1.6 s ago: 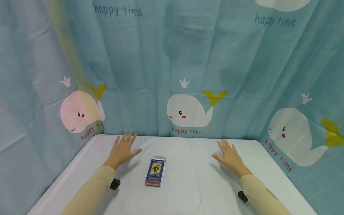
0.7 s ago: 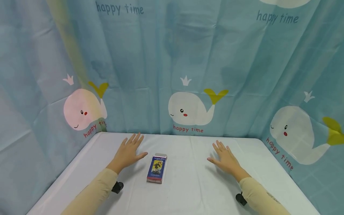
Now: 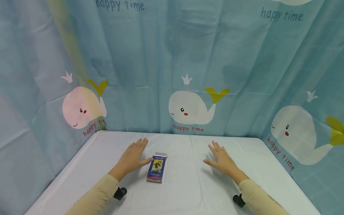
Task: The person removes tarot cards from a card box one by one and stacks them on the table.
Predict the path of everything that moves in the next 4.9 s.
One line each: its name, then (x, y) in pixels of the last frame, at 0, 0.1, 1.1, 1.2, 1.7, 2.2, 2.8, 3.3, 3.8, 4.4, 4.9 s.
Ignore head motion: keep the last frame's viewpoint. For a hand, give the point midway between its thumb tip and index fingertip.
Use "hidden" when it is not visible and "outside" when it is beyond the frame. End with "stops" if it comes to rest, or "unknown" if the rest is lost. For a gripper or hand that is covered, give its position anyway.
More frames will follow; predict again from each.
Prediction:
blue tarot card box: (157, 168) (157, 168) (157, 168) (157, 168) (157, 168) (158, 167) (158, 167) (160, 166) (161, 166) (164, 165) (168, 164)
left hand: (145, 151) (146, 151) (151, 162) (151, 163) (152, 165) (156, 166) (156, 167) (156, 168) (157, 168) (158, 168) (164, 167)
right hand: (204, 154) (202, 155) (197, 160) (196, 160) (193, 162) (190, 163) (188, 163) stops

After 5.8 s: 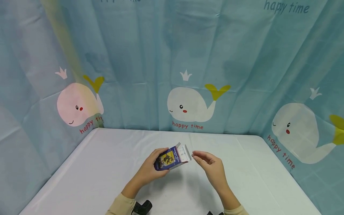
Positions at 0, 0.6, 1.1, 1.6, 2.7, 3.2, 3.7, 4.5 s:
blue tarot card box: (168, 159) (168, 157) (170, 161) (173, 164) (176, 168) stops
left hand: (166, 160) (164, 157) (167, 162) (170, 165) (173, 169) stops
right hand: (190, 156) (194, 155) (193, 155) (189, 160) (186, 164) stops

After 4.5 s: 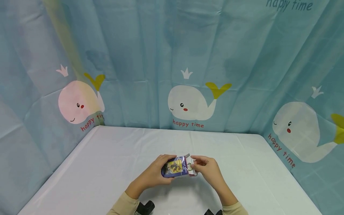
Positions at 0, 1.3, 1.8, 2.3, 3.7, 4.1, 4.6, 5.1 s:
blue tarot card box: (175, 167) (171, 166) (170, 165) stops
white card with line drawing: (191, 167) (192, 167) (194, 168) (195, 162) (203, 151) (204, 152) (204, 155) (204, 156)
left hand: (172, 168) (168, 167) (167, 167) (165, 165) stops
right hand: (188, 163) (198, 162) (201, 165) (206, 162) (209, 159) (209, 161) (209, 163) (209, 165)

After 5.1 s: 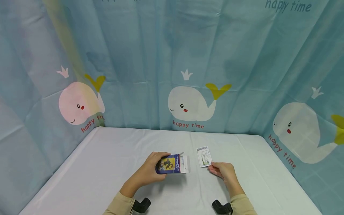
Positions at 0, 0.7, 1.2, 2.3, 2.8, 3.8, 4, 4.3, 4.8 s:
right hand: (209, 165) (209, 168) (209, 168) (209, 169) (208, 169) (197, 162) (195, 162) (192, 163) (186, 162)

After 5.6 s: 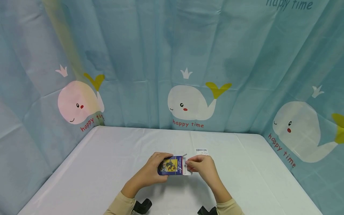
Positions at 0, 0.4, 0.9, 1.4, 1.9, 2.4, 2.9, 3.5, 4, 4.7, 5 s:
colorful illustrated tarot card: hidden hidden hidden hidden (187, 170) (188, 168) (188, 168) (190, 167) (190, 167) (192, 166) (194, 165)
right hand: (183, 163) (182, 164) (183, 166) (183, 166) (183, 165) (186, 163) (188, 162) (190, 161) (194, 160) (199, 159) (201, 160)

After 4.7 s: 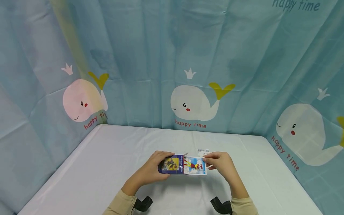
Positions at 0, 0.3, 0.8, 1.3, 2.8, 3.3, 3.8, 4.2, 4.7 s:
colorful illustrated tarot card: (194, 166) (196, 165) (197, 166) (199, 163) (208, 151) (206, 154) (206, 157) stops
right hand: (201, 160) (203, 160) (205, 161) (210, 160) (213, 162) (212, 164) (212, 165) (211, 167) (211, 168)

